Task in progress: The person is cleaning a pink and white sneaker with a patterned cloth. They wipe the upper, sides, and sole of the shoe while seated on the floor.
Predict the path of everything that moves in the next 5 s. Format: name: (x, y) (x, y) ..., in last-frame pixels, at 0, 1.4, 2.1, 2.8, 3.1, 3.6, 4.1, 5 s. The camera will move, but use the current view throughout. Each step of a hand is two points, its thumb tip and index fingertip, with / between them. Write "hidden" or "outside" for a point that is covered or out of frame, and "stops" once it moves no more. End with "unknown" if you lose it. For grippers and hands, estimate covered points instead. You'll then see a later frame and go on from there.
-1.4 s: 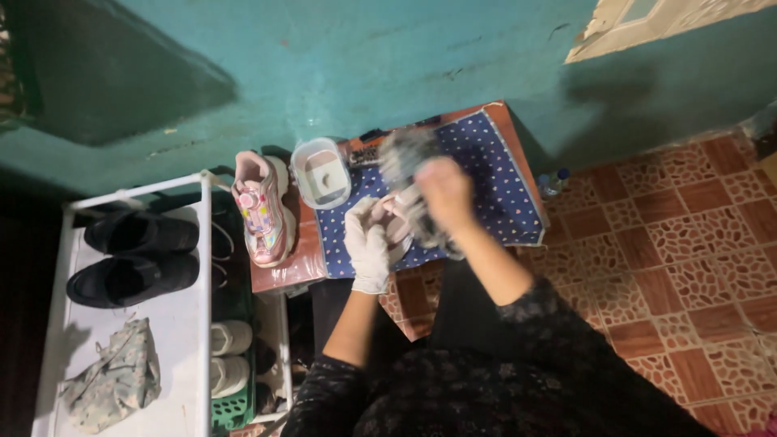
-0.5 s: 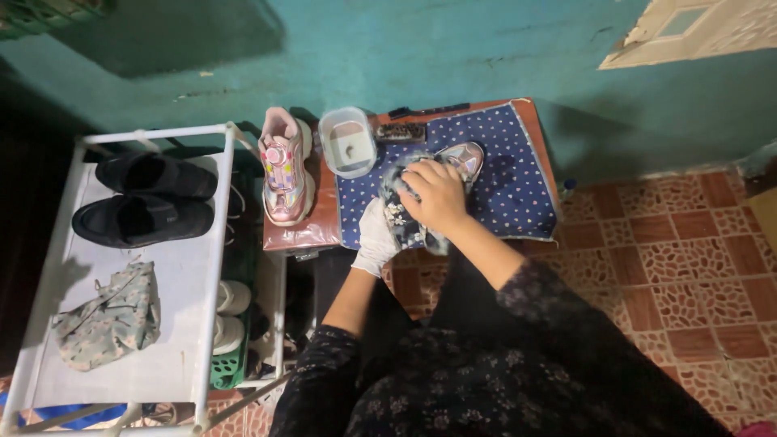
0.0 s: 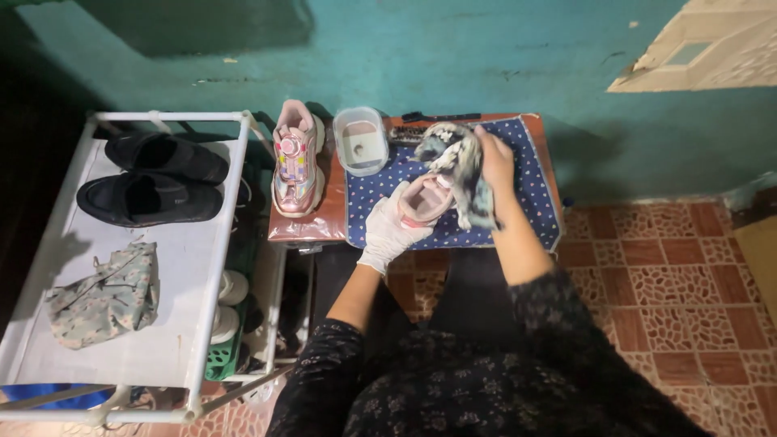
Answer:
pink and white sneaker: (437, 188) (441, 193) (431, 197) (451, 186) (453, 183) (455, 182) (464, 173) (466, 174)
dark blue and white patterned cloth: (459, 168) (431, 188) (448, 187) (497, 153) (475, 164) (466, 163) (527, 151) (510, 148)
left hand: (433, 232)/(413, 198) (433, 236)/(417, 185) (437, 222)/(424, 189) (436, 232)/(416, 189) (441, 224)/(426, 194) (451, 220)/(434, 187) (443, 175)/(448, 174) (448, 219)/(415, 153)
right hand: (475, 128)/(469, 135) (446, 153)/(447, 173) (458, 164)/(463, 176) (508, 138)/(510, 135) (499, 134)/(495, 145) (468, 160)/(475, 162) (523, 128)/(522, 135) (535, 122)/(529, 130)

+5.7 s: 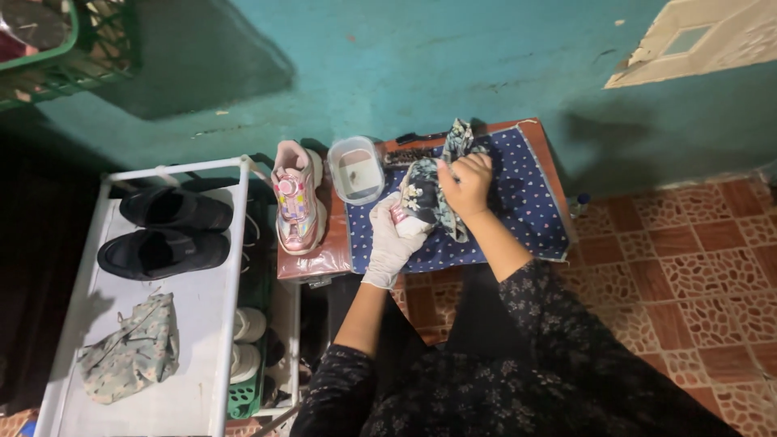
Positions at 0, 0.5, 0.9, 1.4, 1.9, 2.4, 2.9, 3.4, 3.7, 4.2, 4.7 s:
pink and white sneaker: (421, 206) (418, 208) (439, 192) (439, 198) (432, 203) (437, 191) (440, 196) (431, 194) (441, 190) (443, 194) (414, 187)
dark blue and white patterned cloth: (439, 185) (444, 196) (400, 245) (457, 263) (453, 182) (448, 197) (499, 182) (464, 173) (503, 135) (506, 154) (472, 189)
left hand: (435, 228)/(398, 191) (422, 242)/(388, 192) (403, 196)/(399, 194) (417, 229)/(391, 205) (433, 255)/(393, 198) (437, 249)/(395, 193) (434, 254)/(396, 197) (432, 249)/(393, 195) (435, 251)/(397, 194) (424, 227)/(404, 194) (398, 231)/(374, 191)
right hand: (438, 163)/(456, 185) (460, 180)/(461, 170) (395, 218)/(419, 227) (450, 234)/(471, 239) (443, 171)/(454, 168) (431, 210)/(448, 229) (514, 148)/(516, 162) (481, 137)/(481, 143) (495, 114)/(494, 115) (496, 133)/(495, 130) (477, 193)/(465, 187)

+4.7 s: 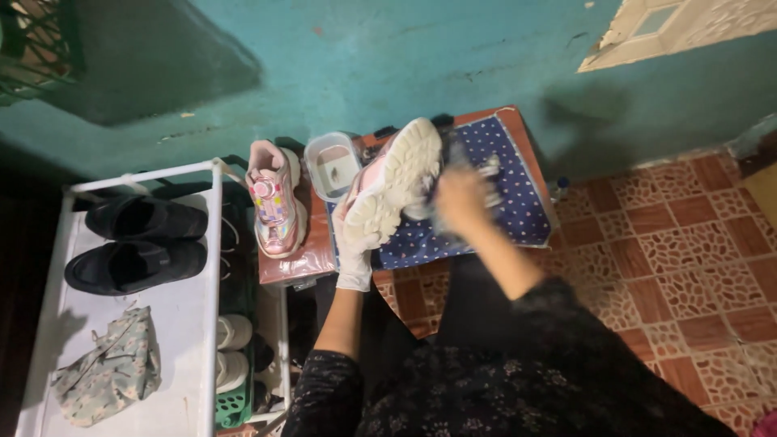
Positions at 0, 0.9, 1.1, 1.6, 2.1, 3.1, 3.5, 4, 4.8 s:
pink and white sneaker: (391, 185) (371, 178) (368, 177) (373, 179) (371, 181) (378, 180) (412, 200) (404, 217) (422, 202)
dark blue and white patterned cloth: (452, 182) (484, 165) (423, 243) (506, 173) (414, 230) (438, 212) (536, 186) (407, 195) (486, 146)
left hand: (376, 232)/(351, 190) (352, 234)/(331, 204) (349, 235)/(330, 205) (353, 236)/(334, 205) (351, 238)/(332, 206) (357, 234)/(338, 204) (402, 251)/(365, 198) (409, 252)/(372, 202) (417, 253)/(379, 201)
right hand: (457, 186)/(444, 180) (494, 149)/(500, 149) (417, 205)/(417, 200) (519, 170)/(530, 172) (399, 237)/(402, 232) (430, 232)/(433, 225) (553, 170)/(566, 166) (414, 176)/(423, 181) (507, 124)/(506, 128)

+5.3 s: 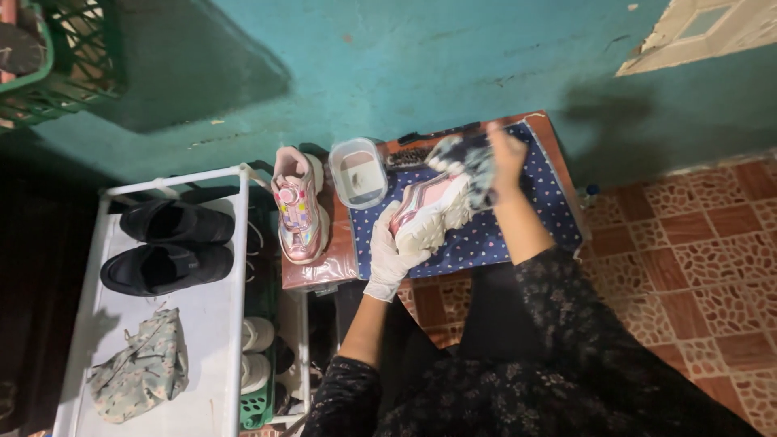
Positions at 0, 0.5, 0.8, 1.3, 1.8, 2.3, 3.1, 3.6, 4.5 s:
pink and white sneaker: (433, 209) (438, 213) (433, 210) (429, 212) (436, 214) (438, 212) (452, 208) (465, 208) (455, 188)
dark blue and white patterned cloth: (465, 164) (458, 181) (450, 177) (447, 182) (458, 160) (441, 171) (493, 141) (517, 159) (539, 167)
left hand: (434, 256)/(395, 204) (436, 265)/(398, 203) (437, 264)/(395, 202) (435, 265)/(394, 205) (438, 260)/(398, 202) (440, 268)/(404, 204) (443, 268)/(406, 206) (446, 265)/(414, 206) (465, 232)/(438, 193)
right hand: (487, 128)/(489, 153) (483, 158)/(491, 160) (466, 147)/(474, 177) (467, 152)/(478, 181) (493, 128)/(489, 141) (475, 159)/(476, 171) (519, 128)/(512, 137) (533, 143)/(530, 133) (550, 142)/(562, 149)

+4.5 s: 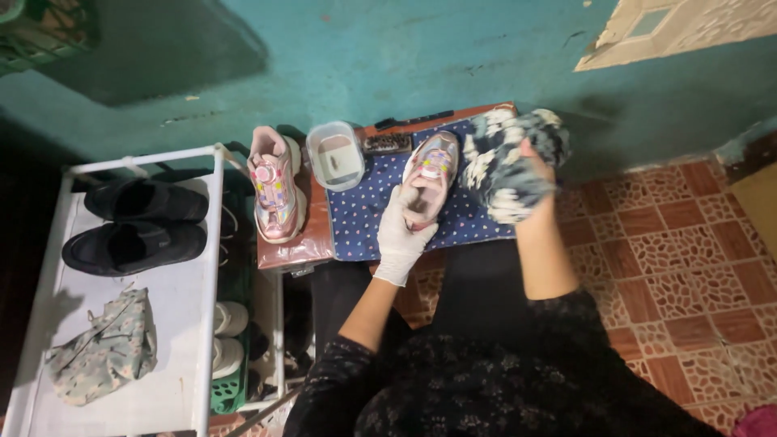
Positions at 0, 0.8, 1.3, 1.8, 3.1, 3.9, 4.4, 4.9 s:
pink and white sneaker: (430, 178) (430, 210) (422, 218) (427, 205) (431, 197) (433, 194) (430, 197) (427, 200)
dark blue and white patterned cloth: (510, 160) (442, 160) (451, 184) (460, 136) (475, 147) (498, 149) (479, 156) (456, 159)
left hand: (440, 222)/(413, 184) (440, 265)/(387, 204) (437, 252)/(386, 195) (430, 247)/(385, 196) (431, 245)/(387, 193) (427, 245)/(381, 195) (427, 247)/(382, 199) (419, 252)/(385, 197)
right hand: (519, 134)/(531, 144) (418, 157)/(432, 159) (385, 211)/(402, 199) (436, 130)/(449, 134) (487, 106)/(490, 122) (523, 110)/(514, 122) (496, 115)/(492, 123) (458, 124)/(463, 147)

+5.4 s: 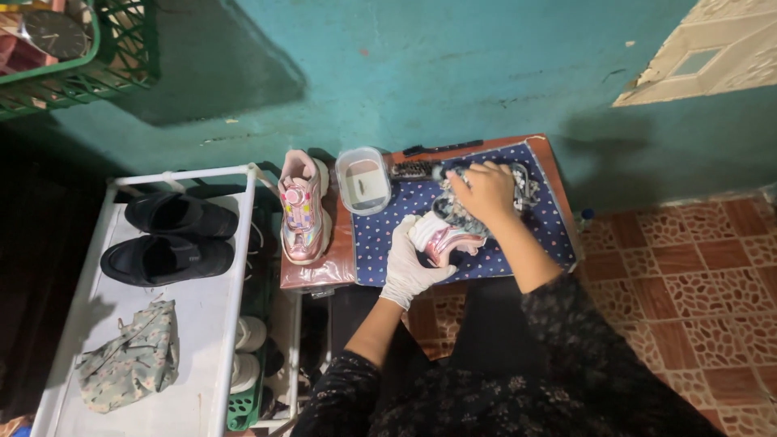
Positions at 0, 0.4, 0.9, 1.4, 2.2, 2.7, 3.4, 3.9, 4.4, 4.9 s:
pink and white sneaker: (453, 228) (454, 228) (453, 231) (458, 227) (456, 211) (455, 213) (447, 210) (461, 204) (447, 222) (446, 208)
dark blue and white patterned cloth: (474, 198) (464, 181) (433, 197) (484, 179) (492, 171) (554, 174) (499, 197) (541, 165) (464, 206) (471, 185)
left hand: (449, 272)/(408, 218) (451, 272)/(412, 216) (452, 272)/(430, 228) (455, 273)/(417, 217) (454, 259)/(407, 203) (423, 217)/(398, 207) (439, 224)/(426, 194) (454, 242)/(425, 193) (431, 216)/(414, 194) (448, 240)/(422, 188)
right hand: (448, 176)/(469, 189) (473, 154)/(478, 179) (432, 158)/(446, 188) (478, 157)/(487, 176) (499, 136)/(495, 162) (583, 135)/(570, 137) (456, 182)/(458, 187) (531, 154)/(519, 168) (455, 184)/(468, 183) (484, 149)/(483, 163)

